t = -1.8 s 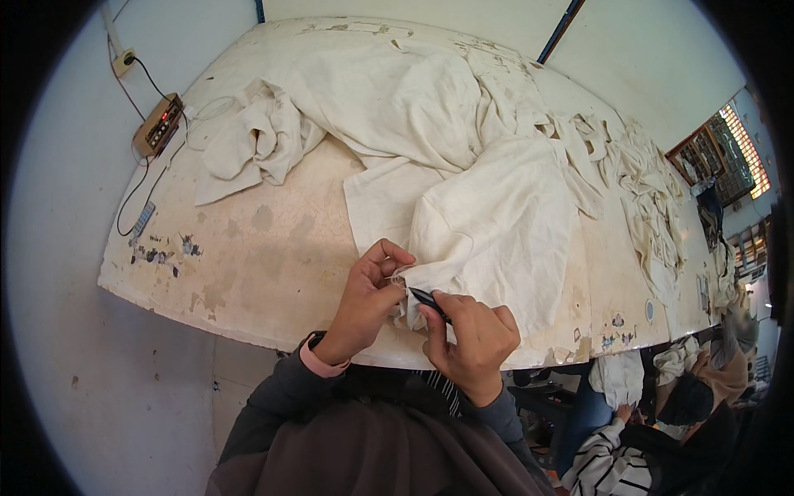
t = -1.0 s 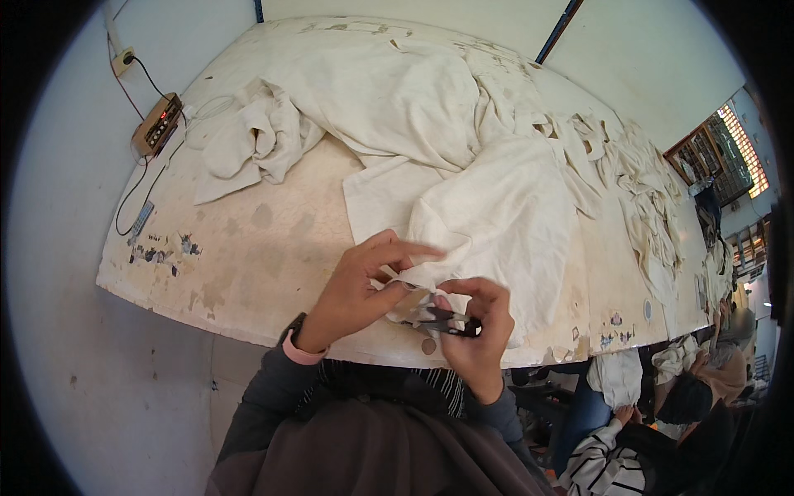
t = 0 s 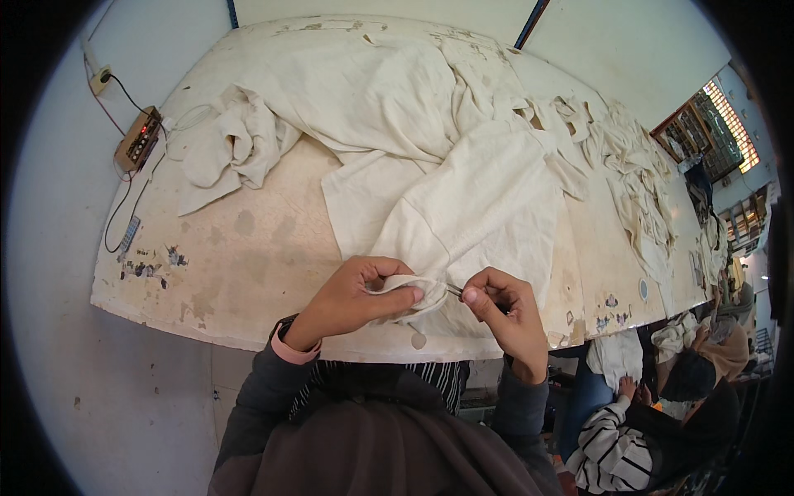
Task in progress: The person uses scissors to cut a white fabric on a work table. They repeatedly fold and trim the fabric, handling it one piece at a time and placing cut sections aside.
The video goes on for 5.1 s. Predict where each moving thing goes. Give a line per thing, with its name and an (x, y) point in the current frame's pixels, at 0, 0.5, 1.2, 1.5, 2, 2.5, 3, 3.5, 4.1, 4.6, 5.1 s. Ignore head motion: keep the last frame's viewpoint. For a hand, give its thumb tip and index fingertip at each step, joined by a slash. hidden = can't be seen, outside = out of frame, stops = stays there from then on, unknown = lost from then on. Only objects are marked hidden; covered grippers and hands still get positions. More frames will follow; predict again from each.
black thread snips: (475, 295) (486, 300) (459, 292) (475, 312) (679, 281) (666, 248) (654, 223) (421, 251) (442, 299) (430, 316) (423, 278)
white shirt with neck label: (471, 221) (471, 219) (475, 221) (475, 218) (547, 241) (629, 366) (460, 216) (415, 209) (402, 222) (396, 235) (395, 231)
left hand: (420, 297)/(420, 296) (421, 294)/(420, 296) (419, 286)/(421, 295) (428, 307)/(432, 307) (391, 232)/(393, 196) (527, 279)/(539, 250) (275, 202)/(274, 180) (360, 265)/(377, 258) (354, 251)/(368, 247) (356, 269)/(370, 269) (364, 280)/(379, 276)
right hand: (460, 292)/(464, 299) (453, 286)/(461, 290) (443, 292)/(465, 292) (438, 308)/(464, 294) (665, 280)/(666, 251) (721, 271)/(718, 245) (650, 216)/(652, 208) (419, 254)/(430, 238) (427, 299)/(422, 271) (414, 329)/(420, 298) (421, 286)/(425, 266)

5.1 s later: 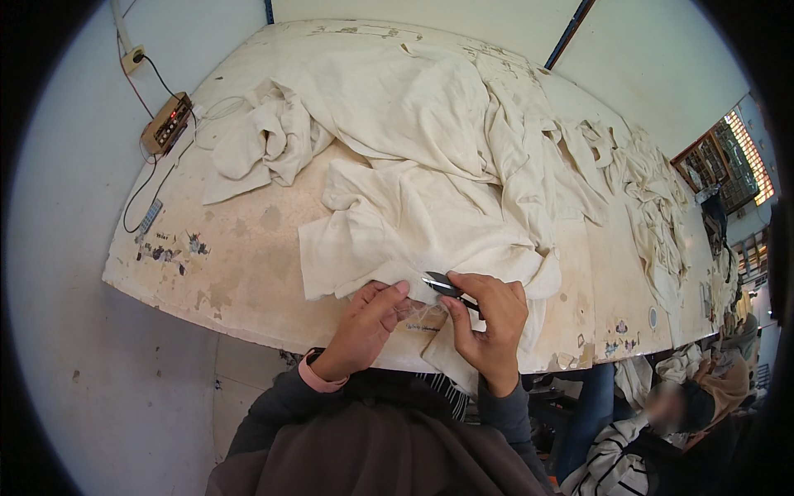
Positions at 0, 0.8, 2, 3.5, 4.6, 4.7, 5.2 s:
black thread snips: (449, 290) (462, 297) (431, 359) hidden (438, 307) (437, 308) (425, 288)
white shirt with neck label: (424, 242) (425, 238) (432, 238) (427, 259) (415, 257) (416, 254) (419, 250)
left hand: (390, 287)/(406, 284) (399, 285)/(414, 287) (374, 259)/(399, 248) (405, 299)/(411, 280) (394, 276)/(396, 280) (394, 268)/(396, 273) (384, 244)/(392, 248)
right hand: (445, 297)/(452, 279) (448, 301)/(454, 280) (419, 347)/(416, 324) (473, 308)/(471, 297) (415, 307)/(438, 301) (414, 302)/(435, 298) (411, 291)/(435, 288)

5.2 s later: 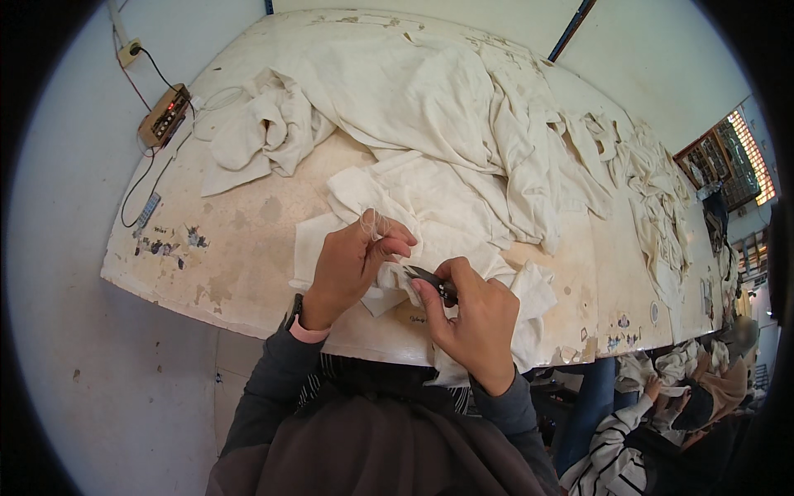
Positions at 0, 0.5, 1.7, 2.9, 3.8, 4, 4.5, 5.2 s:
black thread snips: (431, 281) (422, 283) (476, 270) (490, 293) (480, 287) (490, 269) (465, 291) (463, 293)
white shirt with neck label: (424, 242) (425, 242) (429, 259) (442, 280) (444, 279) (442, 276) (442, 267) (442, 268)
left hand: (388, 236)/(397, 239) (397, 233)/(394, 231) (399, 283)/(395, 254) (438, 321)/(422, 282) (428, 296)/(423, 269) (425, 283)/(417, 261) (427, 285)/(422, 268) (422, 290)/(423, 271)
right hand: (416, 284)/(441, 281) (406, 281)/(429, 281) (445, 272)/(448, 259) (466, 297)/(459, 277) (451, 280)/(461, 265) (464, 270)/(485, 255) (442, 285)/(474, 275) (437, 289)/(470, 276)

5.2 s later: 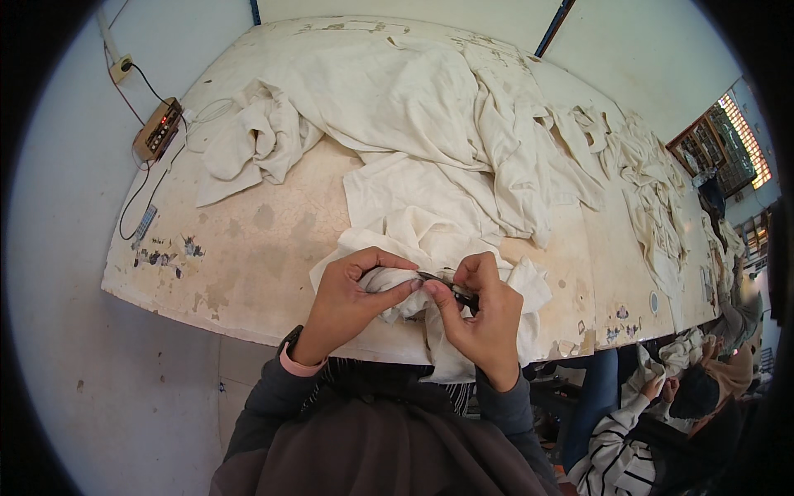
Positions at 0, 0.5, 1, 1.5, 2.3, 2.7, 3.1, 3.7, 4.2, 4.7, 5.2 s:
black thread snips: (452, 289) (452, 286) (471, 276) (484, 287) (436, 307) (471, 293) (450, 296) (469, 292) (486, 303) (531, 277) (481, 302)
left hand: (411, 288)/(411, 269) (411, 286)/(401, 259) (414, 290)/(385, 252) (411, 295)/(390, 266) (408, 299)/(391, 268) (407, 288)/(385, 264) (411, 284)/(400, 252) (420, 326)/(409, 288) (419, 308)/(402, 296) (411, 302)/(399, 284) (410, 283)/(397, 253)
right hand: (425, 286)/(459, 272) (426, 280)/(453, 269) (445, 274)/(458, 267) (448, 283)/(461, 268) (444, 300)/(433, 288) (443, 290)/(467, 273) (430, 295)/(450, 284) (447, 292)/(452, 274) (443, 302)/(457, 275) (499, 258)/(502, 259) (440, 299)/(443, 285)

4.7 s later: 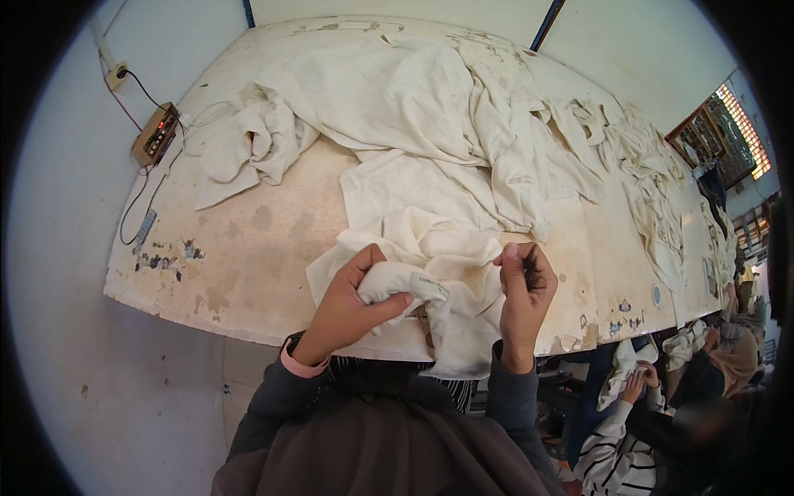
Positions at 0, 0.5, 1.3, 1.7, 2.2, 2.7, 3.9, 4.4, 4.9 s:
black thread snips: (528, 272) (479, 298) (459, 297) (457, 299) (461, 294) (470, 302) (433, 279) (460, 316) (570, 265)
left hand: (409, 299)/(396, 281) (407, 280)/(393, 250) (392, 264)/(398, 243) (392, 265)/(397, 244) (394, 265)/(404, 249) (394, 265)/(407, 252) (388, 263)/(413, 262) (372, 246)/(396, 244) (336, 239)/(316, 212)
right hand: (496, 252)/(499, 254) (438, 295)/(440, 282) (437, 291)/(457, 291) (434, 291)/(450, 292) (437, 285)/(453, 288) (443, 281)/(453, 284) (440, 284)/(445, 268) (420, 318)/(458, 299) (545, 271)/(553, 249)

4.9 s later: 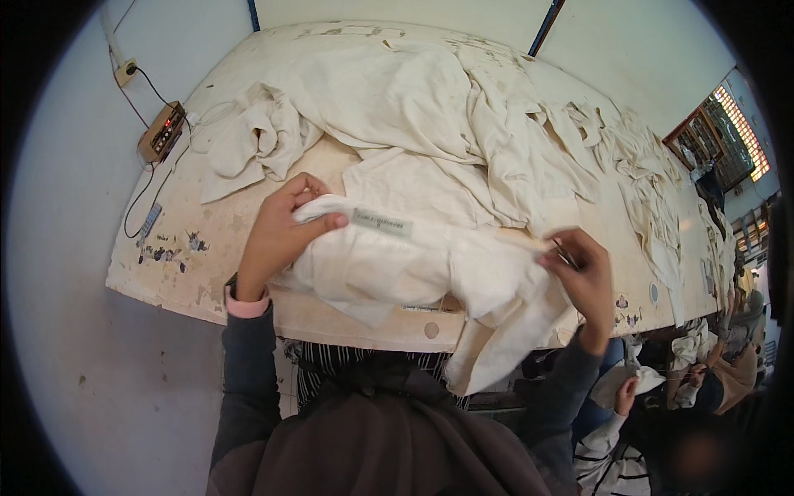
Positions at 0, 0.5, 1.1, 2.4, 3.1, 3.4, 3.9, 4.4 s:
black thread snips: (564, 257) (482, 255) (447, 291) (456, 269) (455, 257) (450, 266) (473, 276) (472, 283)
white shirt with neck label: (428, 267) (390, 263) (388, 265) (410, 282) stops
left hand: (339, 230)/(321, 204) outside (280, 362)/(441, 334) (427, 246)/(430, 241) (428, 245)/(424, 228) (423, 238)/(421, 224) (419, 270)/(427, 258) (421, 257)/(420, 254)
right hand: (540, 263)/(547, 242) (465, 254)/(477, 217) (433, 299)/(434, 275) (444, 268)/(456, 265) (442, 261)/(458, 254) (443, 271)/(456, 261) (452, 281)/(461, 277) (450, 288)/(457, 281)

